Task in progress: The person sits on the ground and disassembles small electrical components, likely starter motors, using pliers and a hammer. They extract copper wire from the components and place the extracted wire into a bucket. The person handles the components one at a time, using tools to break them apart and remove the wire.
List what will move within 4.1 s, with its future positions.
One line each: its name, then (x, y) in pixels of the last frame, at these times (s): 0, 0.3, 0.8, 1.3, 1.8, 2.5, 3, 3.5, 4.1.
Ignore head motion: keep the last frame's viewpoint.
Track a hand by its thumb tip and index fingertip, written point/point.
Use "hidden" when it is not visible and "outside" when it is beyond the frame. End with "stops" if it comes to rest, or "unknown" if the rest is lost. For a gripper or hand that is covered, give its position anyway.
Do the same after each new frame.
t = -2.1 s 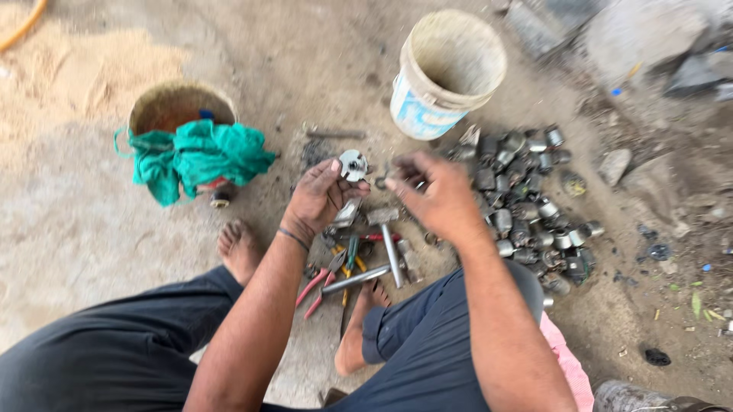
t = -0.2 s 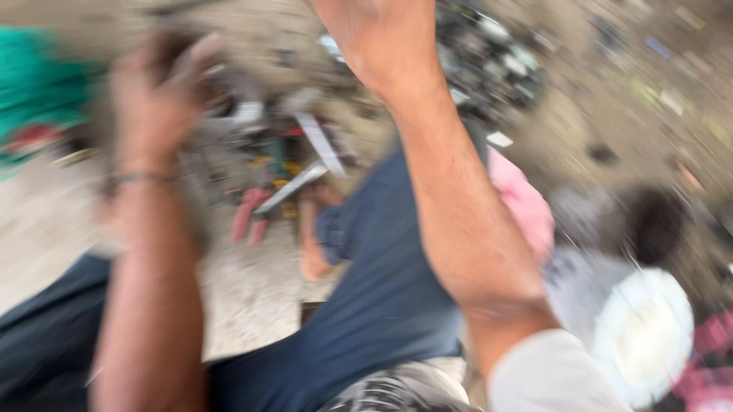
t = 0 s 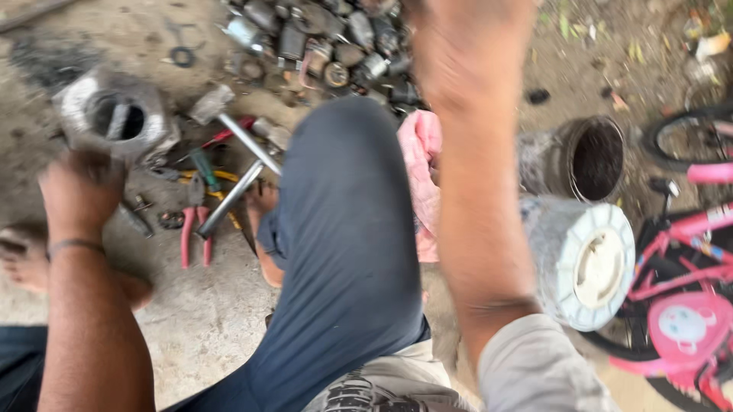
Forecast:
small brown motor brush plate: hidden hidden hidden hidden hidden hidden outside outside (4, 6)
left hand: (130, 157)/(109, 160) (141, 217)/(136, 200) (151, 219)/(156, 208) (102, 185)/(93, 177) (132, 193)/(137, 189) (1, 106)/(5, 98) outside outside outside
right hand: (470, 2)/outside (473, 134)/(475, 125) (472, 158)/(466, 157) (501, 27)/(483, 32) (132, 90)/(138, 70) (188, 184)/(187, 166) outside outside/(76, 28) (49, 3)/outside

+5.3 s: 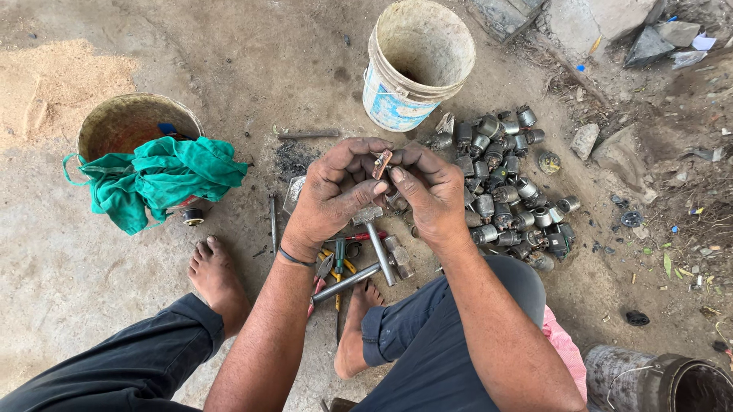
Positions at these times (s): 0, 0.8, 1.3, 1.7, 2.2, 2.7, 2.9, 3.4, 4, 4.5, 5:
small brown motor brush plate: (381, 164) (329, 133) (287, 137) (252, 139) (273, 159) (315, 169) (319, 170) (321, 168) (328, 176) (288, 170) (250, 164)
left hand: (385, 189)/(386, 149) (326, 142)/(335, 137) (275, 145)/(289, 146) (238, 133)/(248, 126) (235, 127)/(276, 151) (291, 138)/(315, 157) (295, 139)/(319, 159) (295, 138)/(324, 159) (309, 144)/(327, 161) (289, 148)/(287, 165) (223, 140)/(252, 156)
right hand: (392, 171)/(387, 163) (384, 171)/(385, 168) (337, 258)/(342, 247) (321, 272)/(324, 255) (325, 179)/(324, 165) (326, 174)/(333, 160) (333, 176)/(336, 163) (335, 174)/(336, 162) (335, 172)/(343, 168) (325, 247)/(328, 231) (307, 289)/(314, 290)

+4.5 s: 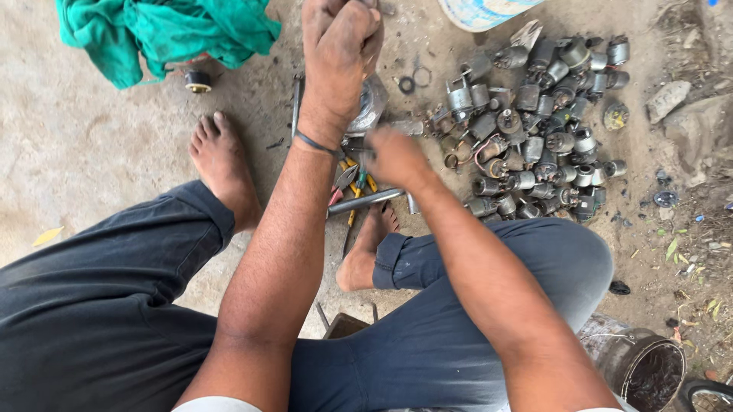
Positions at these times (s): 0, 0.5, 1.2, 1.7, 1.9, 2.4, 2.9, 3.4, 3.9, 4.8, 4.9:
red-handled pliers: (339, 190) (333, 187) (359, 183) (513, 126) (403, 158) (446, 138) (433, 145) (463, 137) (440, 150) (454, 141) (461, 136)
small brown motor brush plate: (367, 45) (310, 21) (331, 30) (353, 40) (359, 62) (386, 53) (382, 49) (373, 62) (384, 74) (415, 71) (413, 66)
left hand: (369, 8)/(360, 36) outside/(314, 8) outside (329, 18)/(354, 7) (358, 44)/(371, 28) (372, 35)/(381, 26) (367, 36)/(376, 26) (365, 41)/(376, 33) (375, 49)/(385, 47) (399, 53)/(410, 47) (400, 55)/(416, 42)
right hand: (360, 155)/(366, 136) (325, 194)/(331, 197) (356, 151)/(345, 159) (477, 159)/(473, 133) (411, 203)/(403, 177) (450, 189)/(437, 161) (443, 194)/(434, 183) (464, 187)/(455, 174) (450, 198)/(442, 184) (446, 191)/(447, 178) (447, 190)/(453, 177)

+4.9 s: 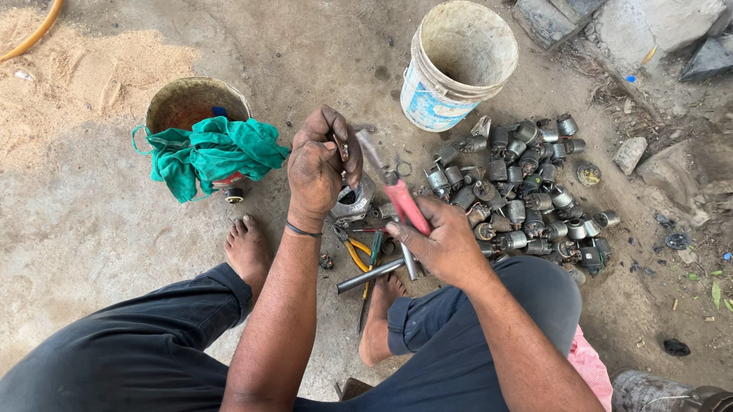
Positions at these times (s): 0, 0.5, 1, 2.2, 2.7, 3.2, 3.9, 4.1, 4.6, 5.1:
red-handled pliers: (395, 190) (384, 189) (387, 206) (363, 217) (357, 220) (342, 241) (351, 242) (358, 250) (354, 238) (336, 250)
small brown motor brush plate: (341, 149) (335, 151) (341, 159) hidden hidden hidden (297, 203) (294, 203) (283, 193) (271, 190)
left hand: (329, 143)/(342, 137) (328, 148)/(338, 127) (333, 165)/(339, 154) (321, 163)/(289, 187) (313, 172)/(290, 192) (313, 171)/(294, 186) (307, 192)/(312, 193) (317, 214)/(309, 205) (275, 167)/(278, 183) (262, 168)/(268, 178)
right hand: (391, 228)/(401, 222) (389, 230)/(401, 215) (393, 240)/(408, 224) (380, 254)/(382, 222) (376, 254)/(378, 230) (344, 274)/(344, 251) (358, 282)/(356, 256) (368, 290)/(356, 264) (363, 279)/(356, 260) (351, 290)/(330, 282)

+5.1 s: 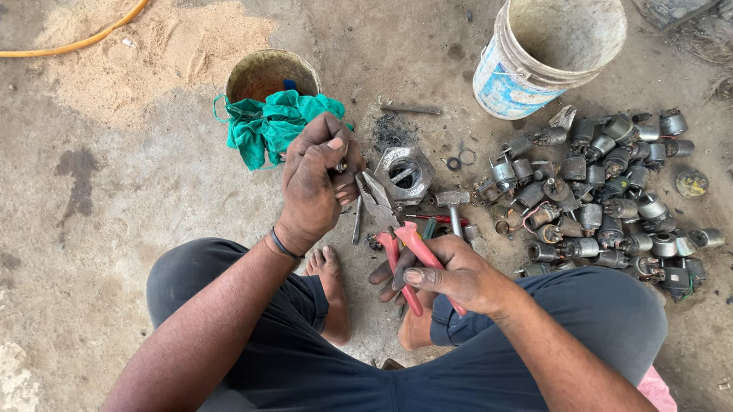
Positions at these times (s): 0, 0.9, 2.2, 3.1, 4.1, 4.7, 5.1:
red-handled pliers: (397, 235) (384, 235) (382, 233) (356, 233) (365, 235) (377, 237) (373, 233)
small brown motor brush plate: (341, 166) (341, 171) (346, 164) (318, 153) hidden hidden (327, 164)
left hand: (336, 143)/(340, 154) (335, 148)/(342, 158) (336, 141)/(342, 148) (307, 126)/(317, 139) (327, 139)/(328, 149) (337, 142)/(336, 159) (317, 123)/(322, 150)
right hand: (411, 278)/(387, 266) (396, 270)/(382, 277) (391, 266)/(379, 277) (363, 270)/(344, 247) (378, 264)/(358, 271) (397, 267)/(374, 271) (387, 265)/(365, 262)

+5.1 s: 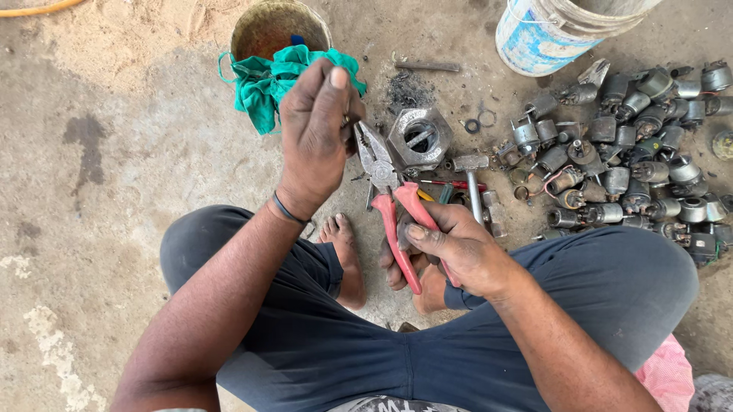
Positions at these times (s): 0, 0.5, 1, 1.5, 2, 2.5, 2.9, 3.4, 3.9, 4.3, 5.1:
red-handled pliers: (394, 196) (390, 196) (393, 199) (394, 203) (388, 199) (391, 203) (391, 204) (389, 203) (436, 161) (435, 162) (424, 168)
small brown motor brush plate: (346, 119) hidden hidden hidden hidden hidden (361, 126) (345, 126) (357, 113) (367, 104) (375, 108)
left hand: (335, 70)/(341, 103) (357, 76)/(348, 108) (353, 77)/(355, 109) (363, 84)/(362, 108) (366, 81)/(360, 111) (360, 91)/(360, 113) (354, 92)/(359, 111) (340, 82)/(339, 115) (366, 90)/(358, 106) (375, 133)/(374, 84) (384, 137)/(383, 84)
right hand: (410, 229)/(385, 226) (404, 229)/(381, 225) (409, 228)/(387, 233) (400, 233)/(388, 245) (402, 226)/(379, 235) (402, 229)/(382, 233) (387, 238)/(375, 231) (382, 235)/(375, 212) (429, 200)/(454, 199) (421, 202)/(426, 185) (410, 199)/(416, 174)

